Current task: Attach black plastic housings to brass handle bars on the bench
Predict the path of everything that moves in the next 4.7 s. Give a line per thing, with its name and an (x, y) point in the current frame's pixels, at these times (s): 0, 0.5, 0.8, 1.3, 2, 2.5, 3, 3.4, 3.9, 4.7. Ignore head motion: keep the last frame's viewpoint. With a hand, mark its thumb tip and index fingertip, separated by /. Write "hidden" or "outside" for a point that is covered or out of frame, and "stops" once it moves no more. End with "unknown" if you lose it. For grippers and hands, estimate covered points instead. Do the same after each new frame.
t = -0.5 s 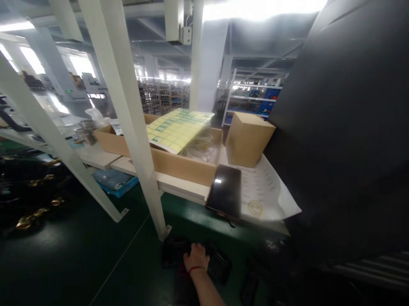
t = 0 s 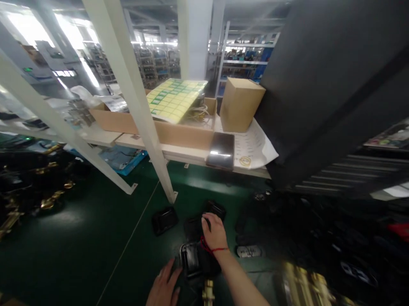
brass handle bar with wires: (208, 293) (208, 303) outside outside outside outside outside outside outside outside
black plastic housing: (190, 259) (172, 265) (152, 276) (138, 255) (147, 301) (148, 283) (160, 286) outside outside outside
left hand: (172, 289)/(180, 268) (160, 290)/(165, 279) (139, 303)/(154, 269) (132, 251)/(139, 243) outside/(160, 286) (144, 285)/(151, 262) (156, 301)/(165, 269) outside outside outside
right hand: (204, 220)/(202, 217) outside/(211, 302) outside outside outside outside outside outside unknown

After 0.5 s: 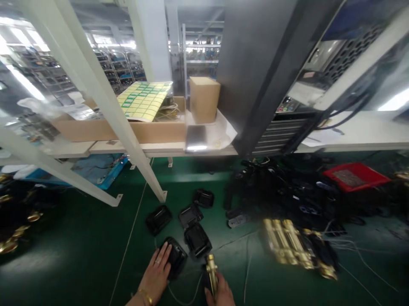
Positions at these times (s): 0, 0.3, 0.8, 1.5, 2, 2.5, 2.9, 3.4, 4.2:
brass handle bar with wires: (212, 274) (213, 280) (212, 282) outside outside outside outside outside (228, 305)
black plastic housing: (174, 257) (157, 273) (139, 258) (157, 295) (154, 282) (167, 279) outside (204, 301) (213, 305)
left hand: (167, 280)/(171, 270) (149, 301)/(158, 266) (131, 254)/(137, 247) outside/(167, 277) (150, 284)/(153, 262) (166, 291)/(168, 262) outside/(204, 282) (211, 288)/(211, 281) (217, 287)/(215, 284)
right hand: (210, 290)/(215, 274) (211, 294)/(219, 280) (210, 298)/(216, 281) (241, 305)/(228, 302) outside/(268, 294) outside (218, 295)/(210, 304) unknown

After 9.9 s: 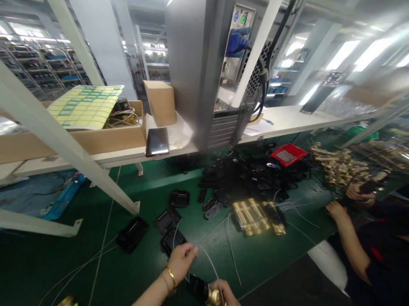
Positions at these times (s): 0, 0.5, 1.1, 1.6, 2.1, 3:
brass handle bar with wires: hidden hidden (215, 275) (213, 289) (211, 288) (209, 288)
black plastic housing: (171, 242) (176, 242) (172, 261) (152, 269) (147, 291) (192, 299)
left hand: (195, 246)/(195, 253) (179, 241)/(174, 232) (176, 264)/(172, 246) (164, 269)/(154, 255) (134, 280)/(146, 263) (191, 265)/(193, 266)

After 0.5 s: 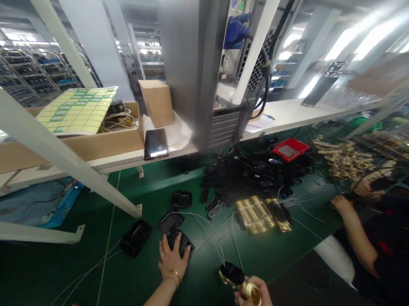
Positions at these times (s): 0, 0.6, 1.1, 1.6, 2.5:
brass handle bar with wires: hidden (221, 280) (220, 293) (218, 293) (216, 291)
black plastic housing: (180, 244) (177, 265) (157, 274) (153, 299) (201, 300)
left hand: (183, 244)/(178, 234) (181, 267)/(177, 249) (169, 273)/(159, 258) (138, 288)/(151, 268) (197, 268)/(198, 269)

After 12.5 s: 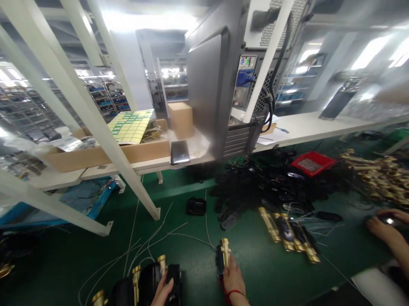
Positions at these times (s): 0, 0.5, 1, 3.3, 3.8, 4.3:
brass handle bar with wires: (225, 257) (215, 299) (217, 283) hidden (218, 305) outside
black plastic housing: (174, 285) (199, 305) (186, 280) hidden outside hidden
left hand: (172, 274)/(174, 268) (200, 281)/(205, 281) (196, 275)/(185, 261) unknown
right hand: (228, 265)/(229, 256) (210, 288)/(211, 299) (220, 272)/(215, 273) unknown

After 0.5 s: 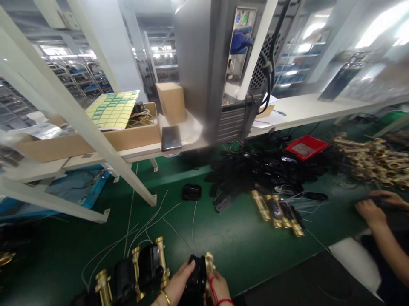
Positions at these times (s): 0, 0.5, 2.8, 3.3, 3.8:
brass handle bar with wires: (210, 272) (210, 259) hidden (212, 277) (214, 279)
black plastic housing: (195, 277) (184, 257) hidden (198, 284) hidden
left hand: (194, 259)/(200, 258) (191, 253)/(181, 242) unknown
right hand: (205, 263)/(206, 272) (213, 250)/(209, 251) unknown

